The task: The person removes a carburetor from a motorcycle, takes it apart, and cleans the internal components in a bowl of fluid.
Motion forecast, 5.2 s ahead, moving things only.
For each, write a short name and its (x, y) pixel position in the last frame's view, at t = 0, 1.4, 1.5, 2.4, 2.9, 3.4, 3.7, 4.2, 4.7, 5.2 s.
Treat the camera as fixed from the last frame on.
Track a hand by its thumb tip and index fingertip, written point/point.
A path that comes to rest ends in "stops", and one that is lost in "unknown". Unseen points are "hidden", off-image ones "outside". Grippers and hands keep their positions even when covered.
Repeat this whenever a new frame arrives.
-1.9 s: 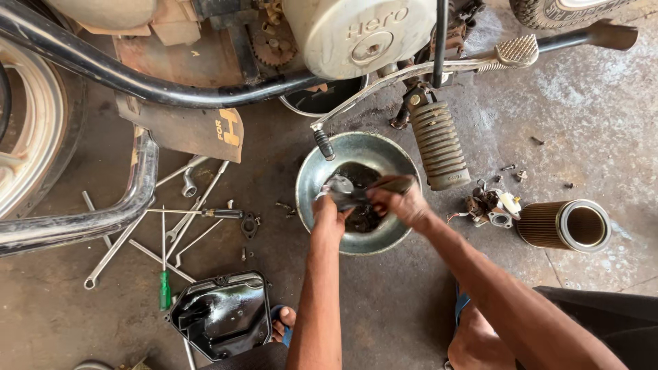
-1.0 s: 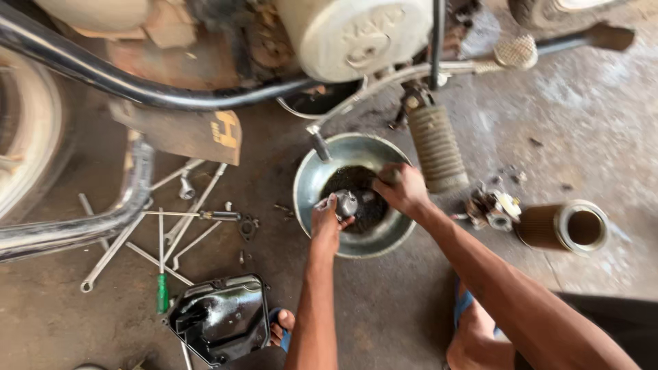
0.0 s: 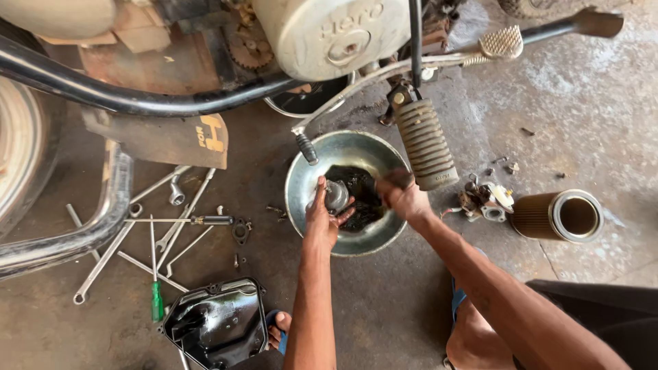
small metal carburetor float bowl: (335, 195) (332, 195) (331, 195) (348, 198) (349, 204) (347, 202) (344, 200) (357, 205) (352, 203) (353, 208)
wooden-handled paintbrush: (393, 183) (377, 172) (372, 175) (378, 215) (370, 193) (364, 200) (371, 190) (374, 215) (377, 189) (366, 206)
left hand: (320, 181)/(332, 184) (314, 176)/(333, 180) (315, 177)/(331, 182) (334, 182)/(350, 193) (339, 187)/(350, 190) (334, 191)/(347, 197) (330, 186)/(342, 189) (347, 185)/(360, 194) (346, 184)/(353, 192) (340, 194)/(355, 203)
right hand: (379, 184)/(380, 180) (387, 159)/(382, 171) (387, 164)/(380, 171) (374, 226)/(372, 213) (360, 203)/(356, 198) (354, 204)/(354, 193) (357, 195)/(365, 206) (377, 216)/(366, 210) (366, 210)/(362, 202) (359, 213)/(351, 200)

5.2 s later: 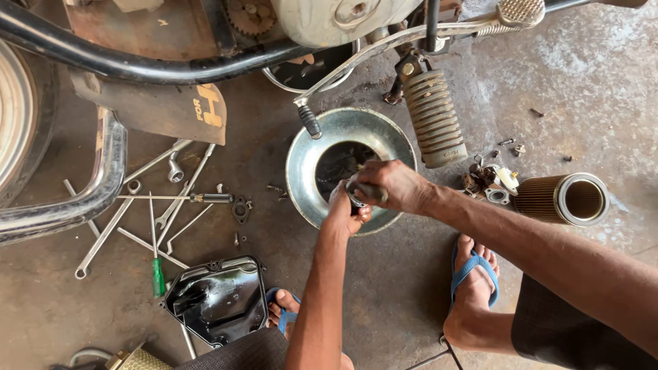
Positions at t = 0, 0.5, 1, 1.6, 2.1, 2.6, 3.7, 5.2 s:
small metal carburetor float bowl: (356, 193) (364, 192) (358, 190) (356, 197) (336, 187) (341, 183) (362, 183) (389, 166)
wooden-handled paintbrush: (370, 191) (380, 170) (385, 208) (377, 192) (391, 177) (401, 175) (400, 202) (400, 202)
left hand: (343, 179)/(358, 188) (351, 171)/(360, 179) (348, 174)/(361, 186) (346, 183)/(357, 194) (326, 166)/(349, 176) (328, 161)/(349, 167) (343, 151)/(364, 153) (379, 104)/(399, 119)
right hand: (362, 197)/(354, 184) (368, 184)/(375, 190) (390, 209)/(378, 198) (368, 200)/(360, 188) (406, 161)/(404, 166) (370, 204)/(361, 195) (576, 19)/outside outside

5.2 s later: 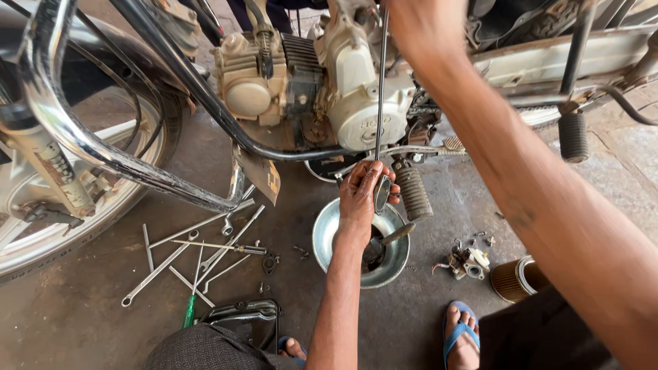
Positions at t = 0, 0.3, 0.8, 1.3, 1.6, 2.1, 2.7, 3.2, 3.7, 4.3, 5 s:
small metal carburetor float bowl: (380, 192) (377, 181) (376, 183) (379, 181) (371, 172) (375, 174) (377, 179) (378, 174) (384, 178) (383, 178) (386, 161)
black fuel hose: (381, 82) (396, 81) (392, 79) (402, 76) (404, 71) (408, 64) (403, 65) (400, 69) (395, 72) (390, 82) (392, 77)
left hand: (377, 164)/(385, 172) (385, 184)/(380, 177) (395, 195)/(371, 166) (396, 193)/(370, 166) (389, 181)/(360, 161) (352, 171)/(380, 165) (354, 169)/(382, 170) (395, 183)/(377, 162) (406, 189)/(379, 162) (406, 186)/(379, 164) (361, 158)/(380, 156)
right hand: (390, 19)/(396, 21) (377, 156)/(382, 164) (381, 157)/(378, 161) (393, 153)/(389, 151) (399, 150)/(394, 147) (392, 148)/(387, 145) (394, 155)/(387, 152) (395, 152)/(391, 153) (395, 156)/(395, 157) (391, 154)/(391, 154) (385, 15)/(410, 7)

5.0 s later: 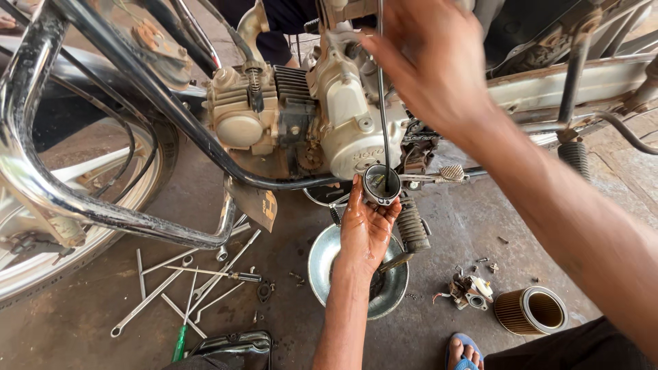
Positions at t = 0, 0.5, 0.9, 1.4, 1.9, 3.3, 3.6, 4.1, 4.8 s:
small metal carburetor float bowl: (381, 184) (381, 180) (380, 182) (368, 215) (359, 263) (204, 350) hidden hidden hidden
left hand: (355, 181)/(375, 178) (354, 177)/(376, 175) (354, 179)/(379, 177) (346, 205)/(361, 202) (372, 264)/(364, 258) (218, 322)/(210, 346) (224, 317)/(212, 331) (317, 259)/(312, 256) (452, 209)/(418, 175)
right hand: (374, 43)/(399, 35) outside/(393, 7) unknown

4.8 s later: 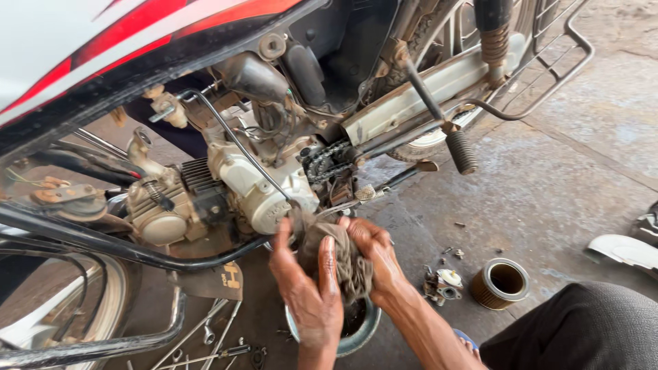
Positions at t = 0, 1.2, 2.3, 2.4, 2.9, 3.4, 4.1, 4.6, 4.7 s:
gray-brown rag: (337, 257) (309, 259) (296, 244) (310, 223) (296, 238) (283, 260) hidden hidden hidden
carburetor body: (441, 287) (441, 287) (441, 287) (441, 287) (441, 287) (441, 287) (427, 269) (434, 270) (424, 265)
white plastic carburetor float: (449, 277) (449, 277) (449, 277) (449, 277) (449, 277) (449, 277) (435, 261) (437, 257) (429, 252)
left hand: (332, 240)/(299, 220) (277, 235)/(290, 220) (267, 245)/(303, 225) (277, 243)/(306, 215) (268, 249)/(329, 212) (280, 246)/(280, 234) unknown
right hand: (345, 219)/(334, 233) (294, 235)/(298, 234) (282, 249)/(290, 214) (303, 226)/(309, 202) (336, 215)/(308, 226) (302, 244)/(286, 239) (427, 264)/(455, 264) (424, 264)/(449, 250) (415, 261)/(438, 244)

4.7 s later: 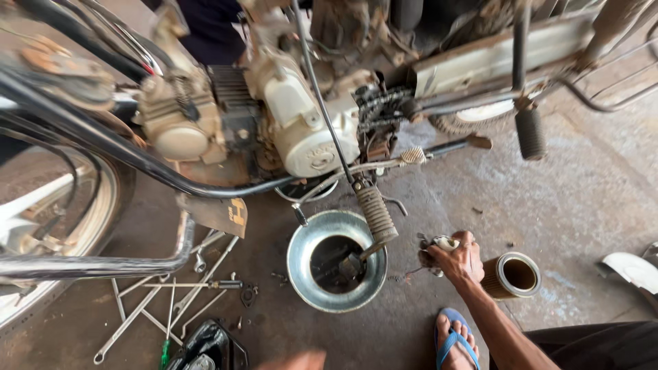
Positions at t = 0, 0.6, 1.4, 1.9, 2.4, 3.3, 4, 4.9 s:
carburetor body: (437, 255) (322, 244) (318, 219) (319, 222) (321, 219) (323, 217) (319, 223) (319, 217)
white plastic carburetor float: (445, 244) (323, 243) (317, 214) (320, 217) (323, 215) (325, 212) (320, 217) (294, 215)
left hand: (324, 348)/(314, 316) (307, 230)/(307, 226) (310, 207)/(307, 210) (284, 242)/(280, 243) (180, 347)/(176, 356) (196, 364)/outside (305, 244)/(289, 231) (307, 228)/(290, 219)
right hand: (428, 249)/(455, 237) (316, 262)/(328, 220) (312, 238)/(319, 183) (311, 238)/(326, 185) (314, 238)/(328, 188) (323, 237)/(330, 189) (317, 245)/(324, 190) (314, 240)/(321, 184)

